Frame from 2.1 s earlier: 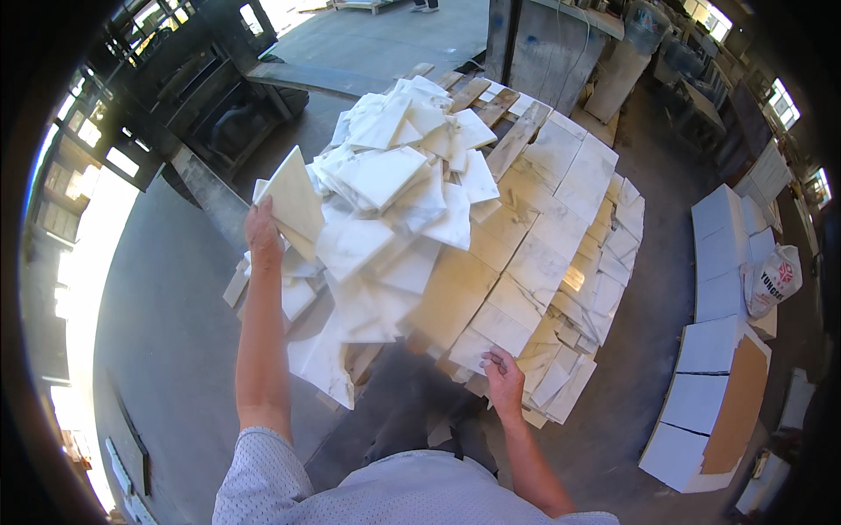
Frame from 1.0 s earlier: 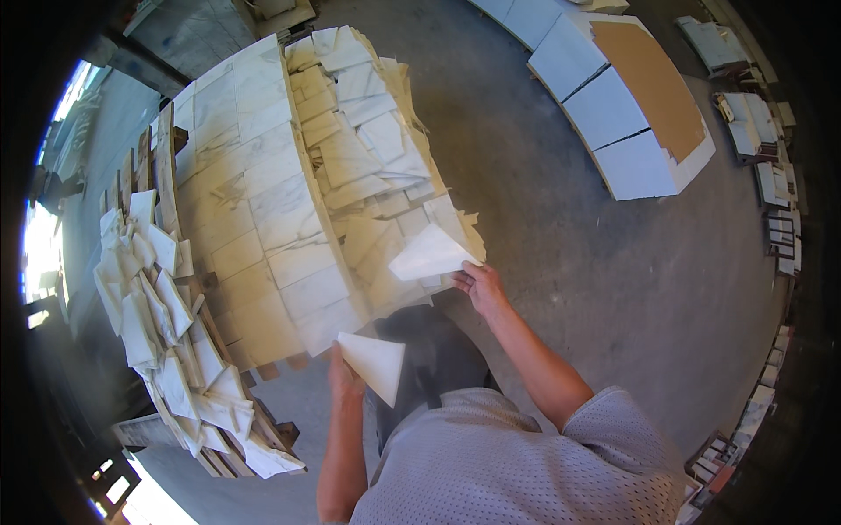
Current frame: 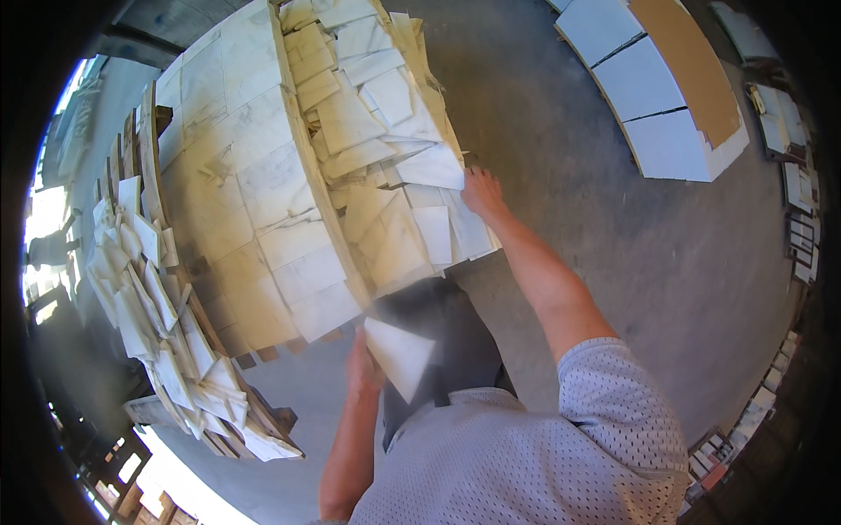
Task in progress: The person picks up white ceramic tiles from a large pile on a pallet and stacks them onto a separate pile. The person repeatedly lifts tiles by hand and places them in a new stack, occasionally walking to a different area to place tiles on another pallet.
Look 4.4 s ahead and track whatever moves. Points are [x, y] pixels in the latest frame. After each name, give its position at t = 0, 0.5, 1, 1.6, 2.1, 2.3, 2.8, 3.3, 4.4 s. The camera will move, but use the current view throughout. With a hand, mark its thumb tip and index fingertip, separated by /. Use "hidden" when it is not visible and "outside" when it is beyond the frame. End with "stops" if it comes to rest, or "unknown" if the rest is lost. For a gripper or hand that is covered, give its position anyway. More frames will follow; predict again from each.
white triangular marble tile: [401, 354] [414, 324] [487, 254] [467, 227] stops
narrow white marble tile piece: hidden hidden hidden hidden hidden hidden hidden [271, 355] [262, 372]
left hand: [359, 327]/[376, 324] [374, 304]/[389, 295] [414, 303]/[428, 308] [410, 323]/[421, 327] [409, 330]/[420, 333] [398, 342]/[409, 341] [253, 433]/[257, 422] [273, 410]/[243, 415] [220, 401]/[236, 396]
right hand: [465, 191]/[469, 176] [447, 304]/[438, 302] [492, 265]/[489, 259] [468, 244]/[473, 260] [466, 260]/[466, 269] [460, 282]/[462, 289] [326, 350]/[330, 345] [242, 395]/[246, 358] [226, 410]/[252, 406]

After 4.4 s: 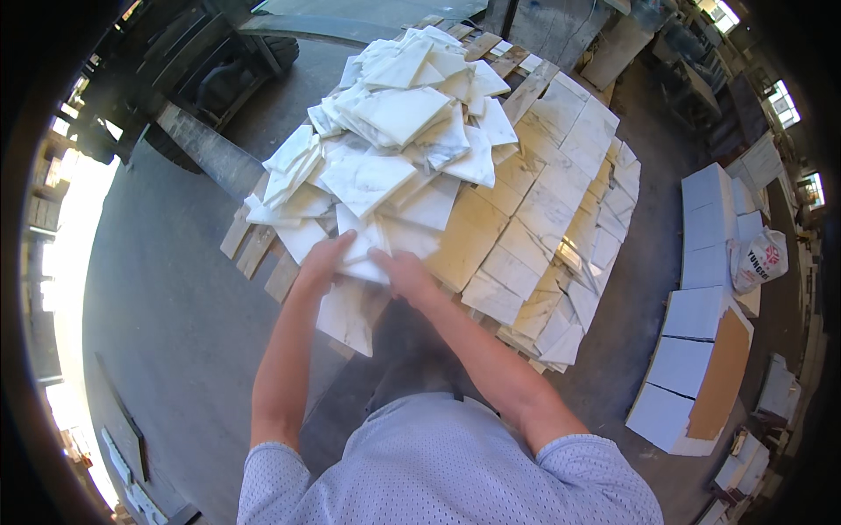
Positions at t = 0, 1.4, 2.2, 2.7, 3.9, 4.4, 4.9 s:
small white pointed tile shard: [364, 249] [555, 332] [567, 346] stops
white wedge-shaped tile piece: [360, 239] [493, 362] [508, 366] [573, 312] stops
narrow white marble tile piece: [367, 266] [470, 333] [485, 335] [493, 318] [584, 289] stops
left hand: [350, 238]/[351, 253] [474, 329]/[476, 328] [490, 331]/[490, 329] [501, 311]/[499, 308] [485, 344]/[480, 353] [483, 357]/[480, 366] [379, 243]/[380, 243]
right hand: [371, 254]/[382, 279] [554, 341]/[547, 344] [520, 344]/[511, 340] [571, 324]/[570, 321] [570, 321]/[564, 322] [565, 323]/[560, 323] [515, 297]/[509, 295]

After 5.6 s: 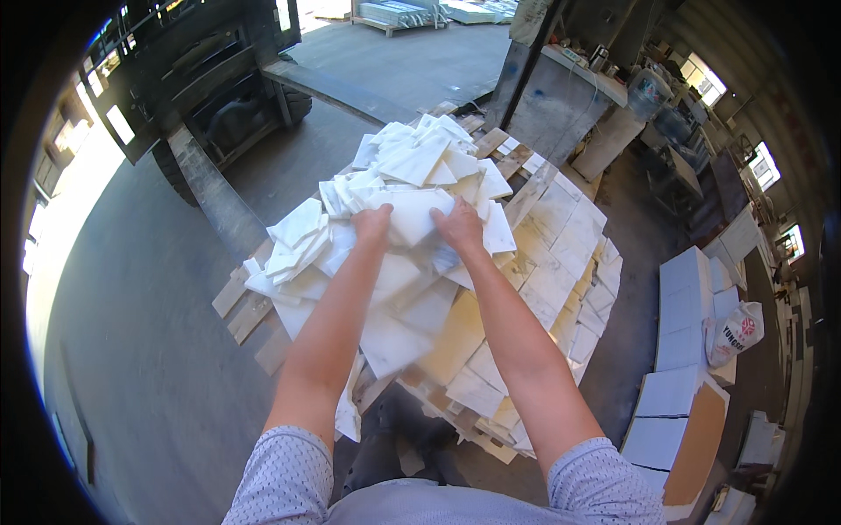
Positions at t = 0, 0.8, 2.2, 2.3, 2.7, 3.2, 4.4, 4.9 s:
broad white marble tile piece: [413, 213] [429, 288] [524, 433] [524, 429] [536, 428] stops
small white rectangular tile piece: hidden hidden [477, 439] [479, 439] [486, 443] [494, 443] [558, 400] [565, 400]
white angular tile shard: hidden hidden [476, 456] [479, 457] [487, 460] [475, 402] [477, 453] [483, 454]
white oblong tile shard: hidden hidden [476, 402] [479, 404] [487, 408] [491, 410] [477, 416] [485, 421]
left hand: [387, 204]/[375, 214] [402, 271]/[400, 261] [459, 413]/[470, 412] [462, 415]/[471, 414] [469, 413]/[477, 416] [470, 409]/[480, 414] [469, 417]/[472, 422] [476, 420]/[477, 429]
right hand: [432, 211]/[458, 200] [467, 296]/[467, 289] [542, 433]/[549, 433] [536, 435]/[543, 433] [543, 432]/[550, 430] [507, 435]/[507, 429] [552, 411]/[557, 409] [522, 437]/[517, 432]

